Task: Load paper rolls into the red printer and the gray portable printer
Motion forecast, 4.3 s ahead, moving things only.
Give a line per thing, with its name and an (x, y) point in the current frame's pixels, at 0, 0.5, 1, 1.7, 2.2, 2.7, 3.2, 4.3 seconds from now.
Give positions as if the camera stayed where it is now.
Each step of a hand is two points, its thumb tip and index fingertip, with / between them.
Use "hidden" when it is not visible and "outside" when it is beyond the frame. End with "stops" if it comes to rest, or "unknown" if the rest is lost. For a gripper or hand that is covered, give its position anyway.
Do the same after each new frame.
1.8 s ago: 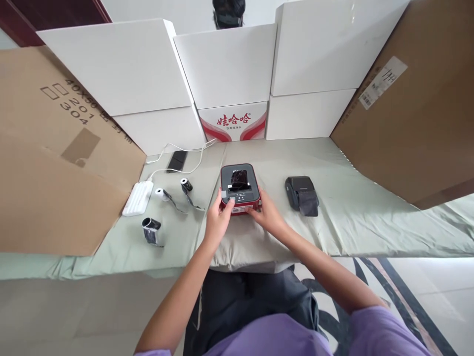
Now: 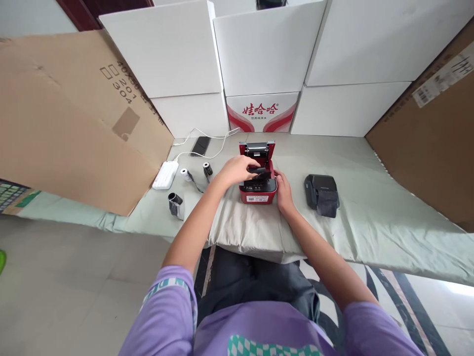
dark paper roll with white edge: (176, 204) (176, 204) (176, 204) (172, 205) (200, 176) (258, 175) (258, 176) hidden
dark paper roll with white core: (257, 171) (181, 175) (179, 185) stops
left hand: (255, 177)/(258, 174) (186, 175)/(183, 169) (183, 185)/(179, 179) (174, 197)/(176, 192) (201, 179)/(192, 173) (251, 176)/(253, 171) (256, 177)/(255, 178) (242, 174)/(241, 158)
right hand: (278, 174)/(271, 170) (277, 175)/(271, 172) (277, 175)/(272, 172) (278, 175)/(272, 172) (277, 175)/(271, 173) (277, 174)/(271, 173) (280, 169)/(275, 166) (269, 172)/(269, 155)

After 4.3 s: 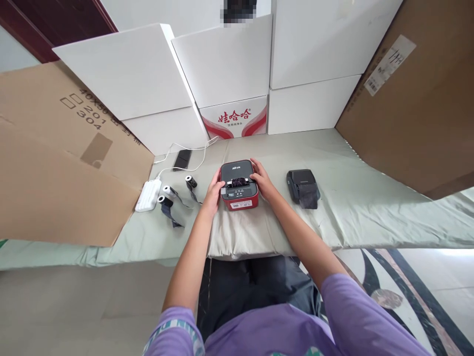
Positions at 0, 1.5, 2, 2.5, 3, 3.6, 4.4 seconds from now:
red printer: (239, 185) (281, 139) stops
gray portable printer: (303, 187) (303, 187) (292, 187) (244, 195) stops
left hand: (225, 181)/(222, 166) (275, 139)/(266, 135) (285, 205)/(282, 176) (240, 211)/(235, 184) stops
right hand: (250, 176)/(248, 158) (290, 148)/(294, 138) (304, 175)/(293, 168) (251, 182)/(250, 174) (250, 184)/(253, 175) (252, 186)/(253, 173) (247, 189)/(244, 184)

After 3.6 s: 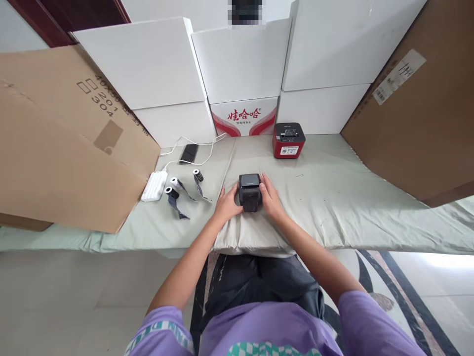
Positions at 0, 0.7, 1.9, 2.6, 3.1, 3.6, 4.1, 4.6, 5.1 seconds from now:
black paper roll with glossy tail: (199, 176) (199, 176) hidden (191, 172) (206, 171) (257, 167) (247, 182) (249, 183) hidden
paper roll with long dark tail: hidden (249, 184) (182, 191) (178, 200) stops
right hand: (261, 183)/(261, 171) (253, 186)/(250, 182) (190, 189)/(175, 188) (176, 185)/(171, 182) (206, 172)/(199, 163) (257, 165)/(258, 146) (248, 181)/(241, 176) (255, 165)/(254, 156) (256, 182)/(250, 174)

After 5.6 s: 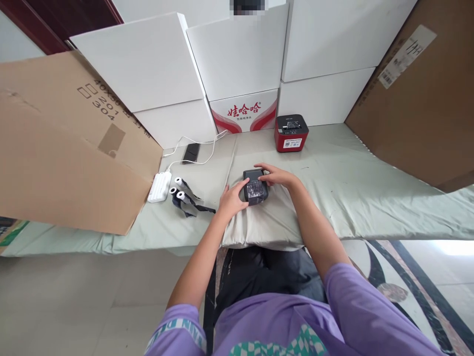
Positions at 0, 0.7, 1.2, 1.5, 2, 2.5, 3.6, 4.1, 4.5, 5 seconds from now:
red printer: (291, 133) (291, 133) (291, 133) (291, 133) (291, 133) (276, 135) (252, 176) stops
gray portable printer: (255, 186) (255, 186) (257, 182) (305, 176) (320, 174) stops
left hand: (250, 201)/(249, 178) (250, 201)/(245, 176) (253, 199)/(248, 174) (303, 193)/(293, 168) (284, 155)/(280, 145) (264, 143)/(265, 136) (237, 179)/(237, 173) (238, 180)/(237, 173) (235, 167)/(240, 165) (250, 172)/(253, 171)
right hand: (259, 180)/(253, 167) (263, 180)/(254, 168) (261, 168)/(256, 161) (309, 160)/(302, 157) (321, 139)/(320, 134) (283, 149)/(282, 136) (269, 161)/(263, 162) stops

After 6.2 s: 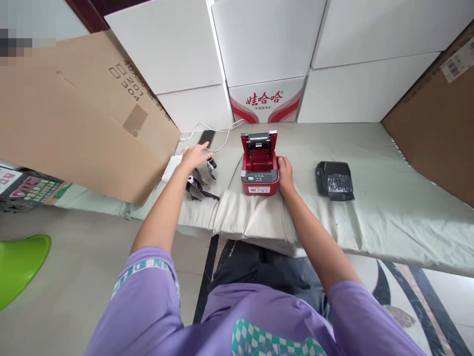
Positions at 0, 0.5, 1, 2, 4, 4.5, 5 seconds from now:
red printer: (259, 172) (259, 173) (259, 173) (259, 174) (287, 144) (310, 126) (308, 127)
gray portable printer: (334, 179) (334, 179) (334, 179) (334, 179) (334, 179) (334, 179) (322, 180)
paper roll with gray tail: (192, 169) (192, 169) (200, 169) (259, 164) hidden hidden hidden
right hand: (280, 156)/(273, 160) (280, 156)/(273, 159) (280, 156)/(273, 160) (279, 157)/(273, 160) (291, 161)/(295, 137) (316, 135)/(320, 122) (334, 163)/(325, 159)

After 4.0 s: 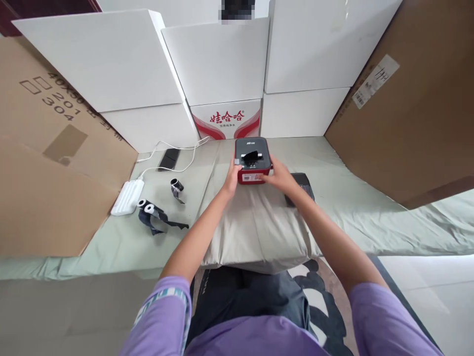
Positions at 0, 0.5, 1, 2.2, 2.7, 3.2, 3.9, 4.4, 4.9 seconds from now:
red printer: (253, 160) (271, 141) stops
gray portable printer: (301, 188) (301, 188) (288, 191) (229, 200) (229, 200) (228, 197) stops
black paper roll with glossy tail: hidden hidden hidden hidden (229, 191) (229, 191) (229, 191) (227, 191) (226, 179)
left hand: (240, 165)/(241, 151) (263, 138)/(258, 136) (280, 209)/(277, 178) (221, 216)/(222, 193) (220, 216)/(220, 193) (221, 216)/(220, 192) (223, 215)/(221, 192) stops
right hand: (258, 176)/(259, 154) (277, 149)/(278, 138) (295, 175)/(288, 171) (239, 182)/(238, 178) (240, 181)/(237, 173) (236, 177)/(229, 175) (234, 181)/(229, 181) (233, 189)/(231, 186) (227, 179)/(229, 174)

